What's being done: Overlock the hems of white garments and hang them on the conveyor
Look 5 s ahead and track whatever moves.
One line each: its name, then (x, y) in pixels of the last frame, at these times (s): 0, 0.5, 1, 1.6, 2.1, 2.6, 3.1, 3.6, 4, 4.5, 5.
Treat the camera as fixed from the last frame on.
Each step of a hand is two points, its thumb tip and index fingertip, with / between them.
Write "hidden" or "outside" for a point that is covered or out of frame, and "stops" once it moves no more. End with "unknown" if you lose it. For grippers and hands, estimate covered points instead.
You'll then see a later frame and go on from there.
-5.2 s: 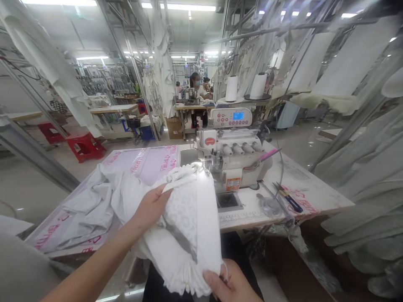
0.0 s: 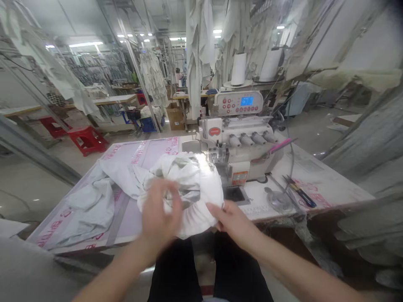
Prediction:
white trousers with elastic waistband: (148, 186) (155, 182) (148, 189) (152, 185) (151, 184) (160, 215) (151, 206) (150, 197) (148, 184) (156, 212) (153, 207)
left hand: (183, 197)/(186, 187) (193, 175)/(192, 165) (190, 242)/(185, 232) (168, 187)/(170, 191) (197, 195)/(199, 191) (208, 290)/outside (180, 205)/(175, 212) (173, 166)/(173, 171) (200, 198)/(200, 194) outside (198, 208)/(190, 202)
right hand: (205, 202)/(214, 219) (218, 164)/(224, 170) (206, 205)/(211, 222) (209, 209)/(213, 228) (207, 188)/(213, 204) (207, 292)/outside (202, 279)/(208, 295) (209, 222)/(218, 244) (206, 190)/(214, 204) (206, 229)/(211, 244) (209, 285)/outside

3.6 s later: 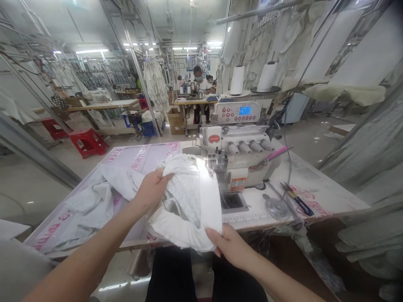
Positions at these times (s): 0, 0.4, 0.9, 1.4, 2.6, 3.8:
white trousers with elastic waistband: (151, 203) (150, 190) (157, 218) (153, 213) (159, 184) (143, 176)
left hand: (174, 172)/(174, 177) (200, 205)/(199, 200) outside (197, 214)/(189, 208) (166, 149)/(171, 150) (182, 172)/(192, 169)
right hand: (208, 229)/(217, 251) (206, 197)/(213, 211) (205, 236)/(210, 252) (207, 294)/outside (206, 197)/(214, 214) (292, 197)/(291, 191)

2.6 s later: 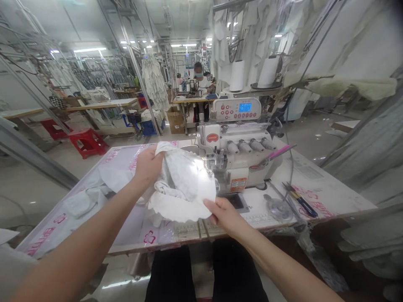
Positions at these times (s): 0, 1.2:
white trousers with elastic waistband: (154, 186) (139, 178)
left hand: (162, 149)/(168, 150) (179, 174)/(190, 169)
right hand: (204, 200)/(213, 218) (295, 198)/(293, 192)

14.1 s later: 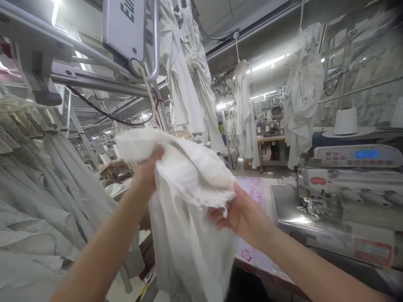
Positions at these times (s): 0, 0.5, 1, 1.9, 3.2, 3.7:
white trousers with elastic waistband: (189, 218) (218, 221) (235, 222) (242, 221) (245, 204) (261, 203)

